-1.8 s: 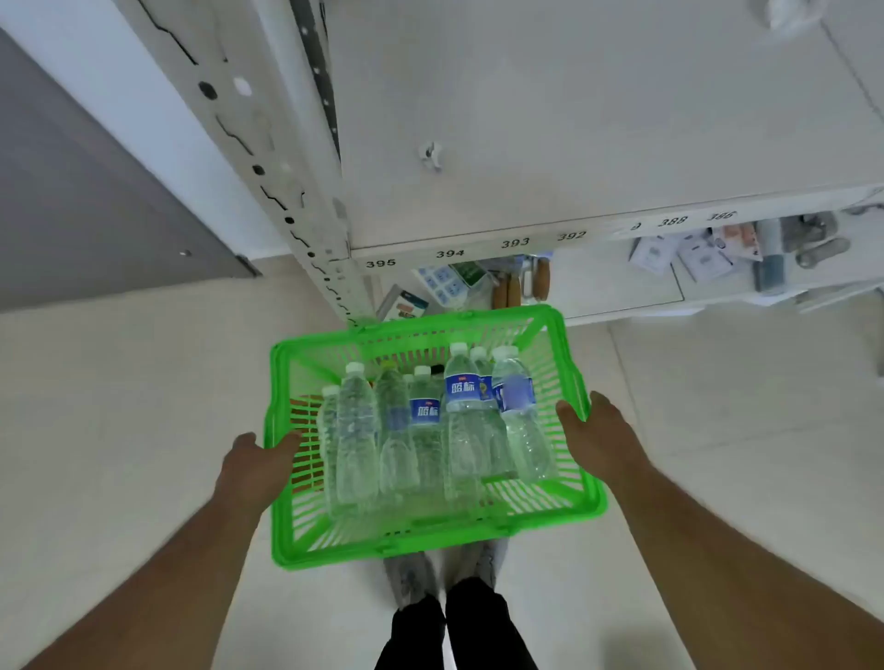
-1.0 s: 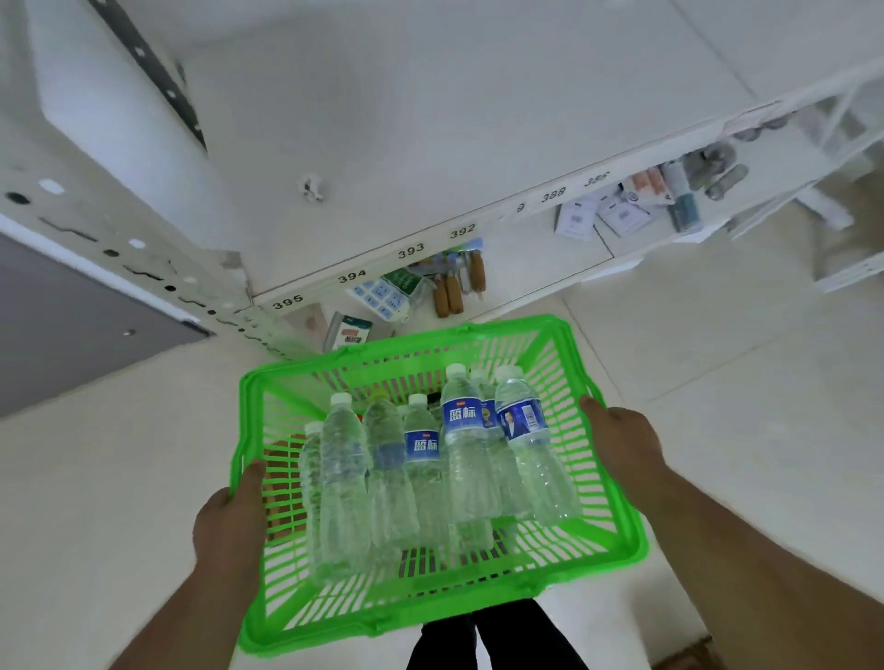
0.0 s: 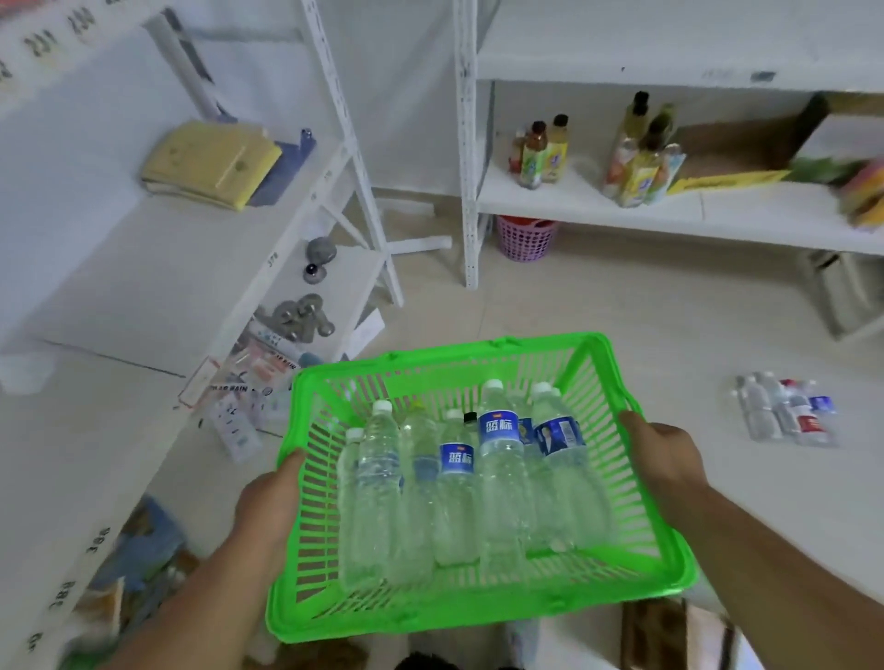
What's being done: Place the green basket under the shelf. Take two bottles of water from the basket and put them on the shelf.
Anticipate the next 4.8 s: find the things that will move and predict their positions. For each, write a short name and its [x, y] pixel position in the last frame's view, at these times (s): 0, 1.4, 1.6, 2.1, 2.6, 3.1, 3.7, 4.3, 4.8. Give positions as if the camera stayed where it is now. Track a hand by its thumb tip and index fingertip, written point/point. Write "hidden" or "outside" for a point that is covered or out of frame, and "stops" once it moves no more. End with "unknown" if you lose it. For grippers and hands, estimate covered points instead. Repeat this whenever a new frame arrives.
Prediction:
green plastic basket: [474, 486] [541, 276] [537, 283] [531, 292] [531, 283] stops
clear bottle with white cap: [377, 490] [377, 490] [377, 490] [377, 490] [377, 490] [496, 300] [494, 299] [513, 201] [528, 40]
clear bottle with lime-green cap: [418, 486] [418, 486] [418, 486] [418, 486] [418, 486] [510, 305] [511, 302] [542, 183] outside
left hand: [303, 452]/[307, 493] [476, 260]/[468, 275] [478, 270]/[471, 285] [478, 282]/[471, 292] [500, 293]/[488, 291] [504, 303]/[498, 305] [500, 303]/[493, 301] [519, 211]/[514, 205] [539, 56]/[531, 42]
right hand: [624, 412]/[624, 454] [614, 279]/[607, 292] [603, 288]/[597, 298] [591, 300]/[586, 307] [515, 290]/[524, 296] [513, 284]/[518, 305] [505, 287]/[514, 298] [536, 173]/[542, 179] outside

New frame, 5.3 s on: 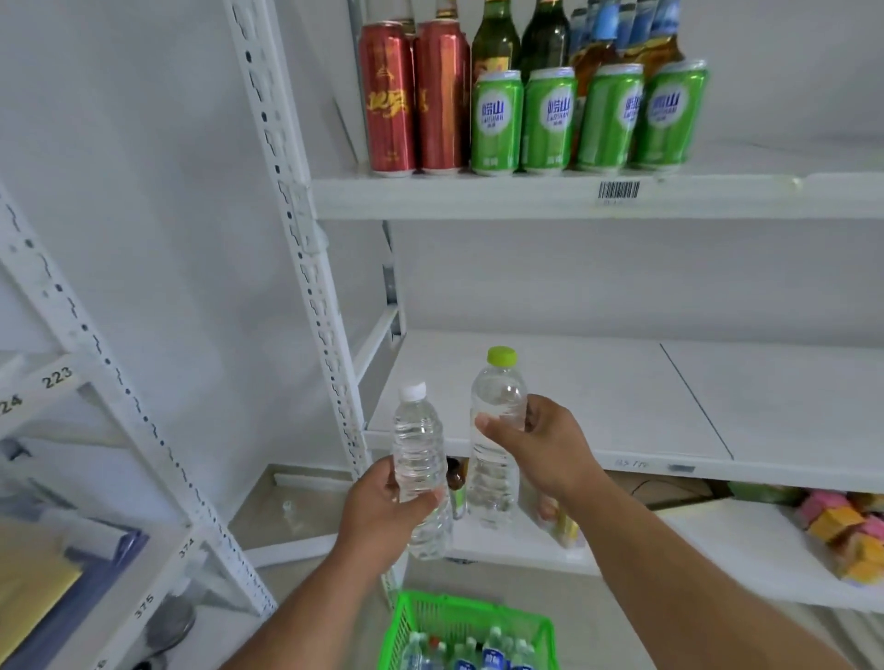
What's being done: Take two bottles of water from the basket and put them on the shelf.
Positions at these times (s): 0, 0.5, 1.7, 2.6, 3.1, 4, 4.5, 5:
clear bottle with white cap: [421, 470] [428, 401] [416, 325] [417, 309] stops
clear bottle with lime-green cap: [496, 437] [491, 370] [456, 311] stops
left hand: [441, 499]/[426, 470] [442, 435]/[427, 410] [430, 349]/[418, 337] [426, 325]/[422, 317] [432, 320]/[422, 306] [424, 368]/[419, 337] [432, 434]/[425, 401] [462, 599]/[450, 547]
right hand: [481, 416]/[492, 420] [479, 366]/[490, 364] [450, 309]/[457, 305] [442, 301]/[450, 299] [440, 302]/[447, 301] [443, 367]/[465, 344] [461, 433]/[482, 403] [500, 588]/[519, 540]

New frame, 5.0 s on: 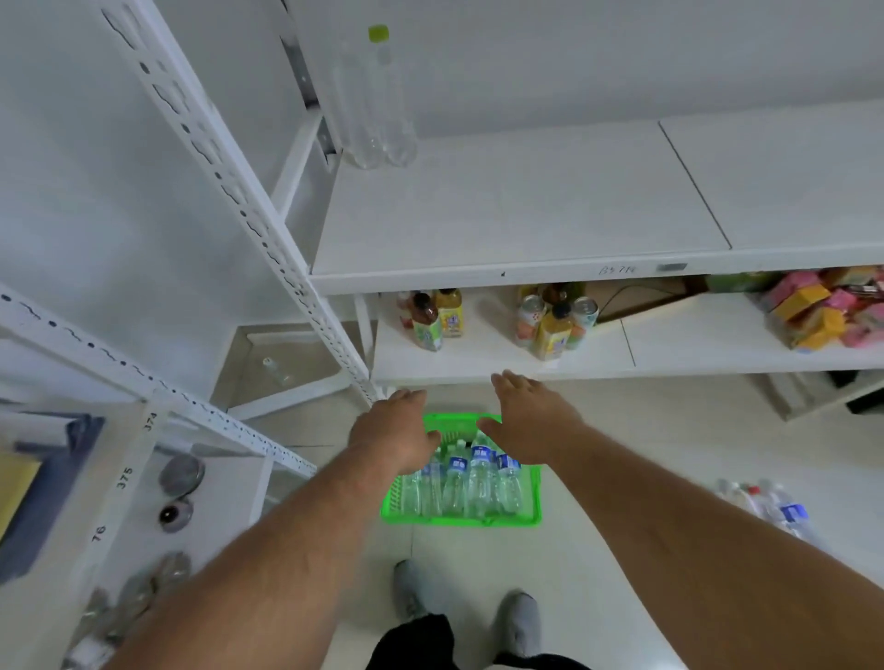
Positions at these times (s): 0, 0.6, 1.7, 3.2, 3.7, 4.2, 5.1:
blue-label water bottle: [481, 472] [481, 472] [479, 460] [402, 356] [385, 312] [364, 224] [347, 129]
blue-label water bottle with portrait: [508, 478] [508, 478] [507, 467] [474, 324] [506, 264] [456, 174] [401, 115]
left hand: [440, 430]/[423, 384] [414, 452]/[401, 425] [487, 468]/[468, 464] [419, 396]/[404, 368] [423, 359]/[387, 322] [401, 269]/[369, 233] [370, 169]/[348, 147]
right hand: [479, 415]/[496, 366] [478, 449]/[508, 435] [496, 456]/[504, 460] [461, 312]/[479, 298] [478, 239]/[500, 211] [434, 150]/[454, 123] [386, 110]/[398, 97]

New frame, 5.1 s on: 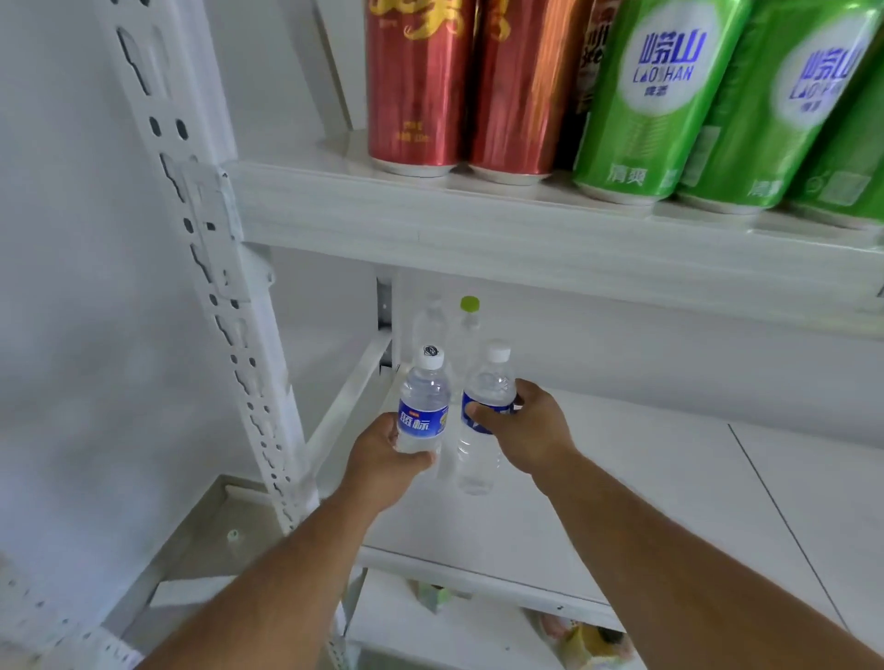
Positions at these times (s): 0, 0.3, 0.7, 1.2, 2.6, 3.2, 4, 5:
blue-label water bottle: [423, 419] [422, 394] [426, 380] [424, 370] [421, 380] stops
blue-label water bottle with portrait: [485, 419] [473, 394] [464, 384] [460, 374] [456, 387] stops
left hand: [434, 456]/[416, 426] [434, 425]/[418, 402] [436, 405]/[421, 382] [434, 397]/[422, 371] [404, 561]/[407, 485] outside outside outside
right hand: [470, 409]/[484, 393] [460, 388]/[474, 372] [451, 376]/[467, 361] [450, 368]/[465, 354] [439, 577]/[474, 509] outside outside outside

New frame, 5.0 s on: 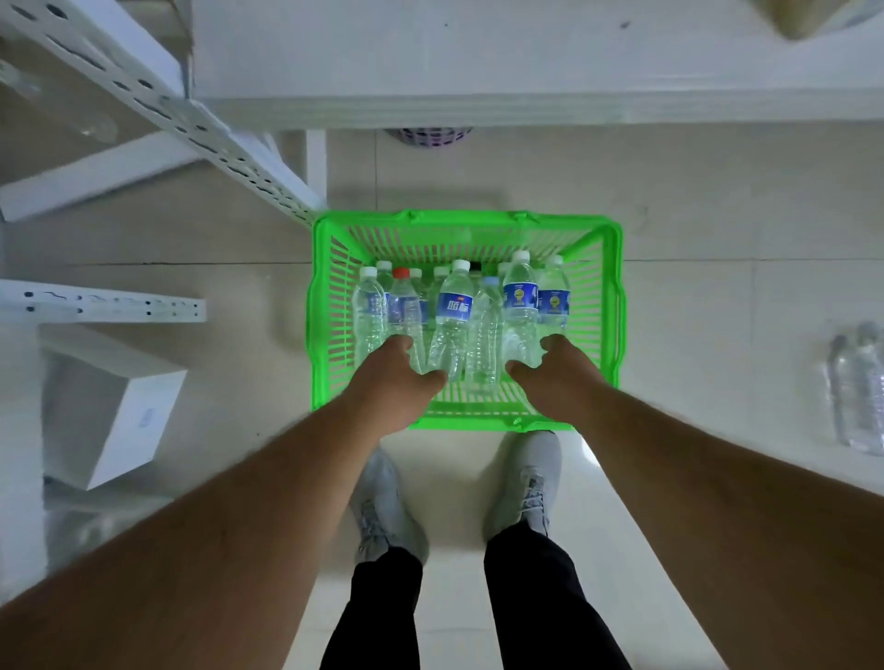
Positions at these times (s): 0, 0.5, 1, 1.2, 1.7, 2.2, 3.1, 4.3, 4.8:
blue-label water bottle: [453, 321] [453, 321] [441, 318] [438, 323] [408, 319] hidden hidden hidden hidden
clear bottle with blue cap: [486, 334] [486, 334] [478, 328] [476, 330] [482, 306] hidden hidden hidden hidden
left hand: [445, 370]/[408, 335] [459, 336]/[440, 319] [465, 339]/[433, 333] [459, 343]/[428, 336] [426, 380]/[410, 343] unknown
right hand: [507, 360]/[544, 340] [477, 326]/[502, 325] [465, 301]/[487, 317] [462, 296]/[481, 315] [458, 251]/[489, 274] unknown

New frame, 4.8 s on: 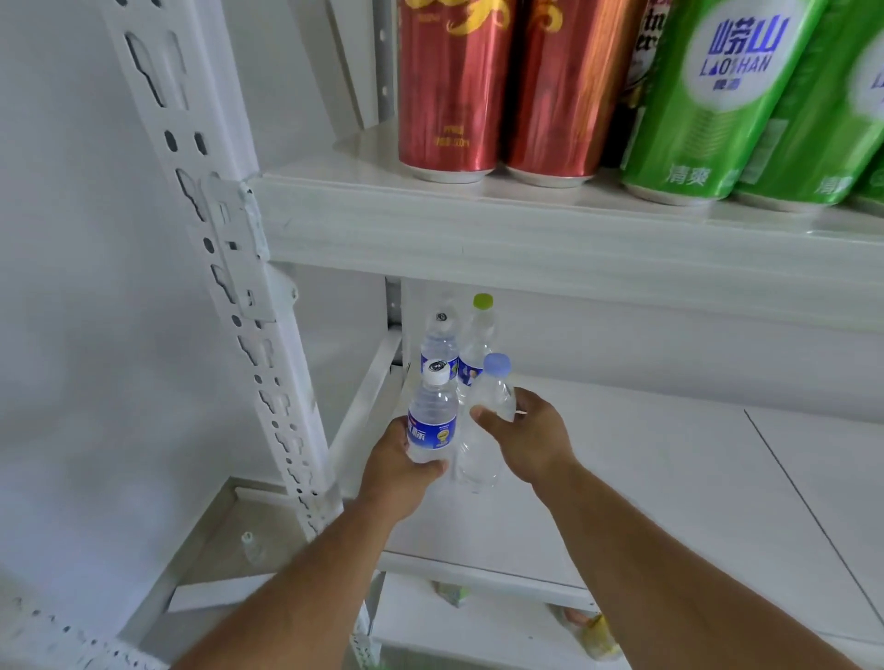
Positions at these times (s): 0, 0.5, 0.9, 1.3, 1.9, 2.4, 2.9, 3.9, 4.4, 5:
blue-label water bottle: [432, 431] [431, 413] [430, 402] [433, 402] [434, 396] [434, 396] [434, 396] [434, 396] hidden hidden
clear bottle with blue cap: [485, 423] [478, 407] [476, 400] [476, 401] [477, 408] [477, 408] [477, 408] [477, 408] hidden hidden
left hand: [450, 464]/[425, 424] [448, 440]/[431, 408] [448, 428]/[431, 396] [447, 435]/[429, 395] [450, 483]/[425, 426] [444, 571]/[423, 489] outside outside outside outside
right hand: [476, 407]/[485, 402] [471, 397]/[477, 398] [469, 393]/[474, 391] [468, 400]/[473, 389] [479, 450]/[518, 426] [468, 572]/[503, 508] outside outside outside outside

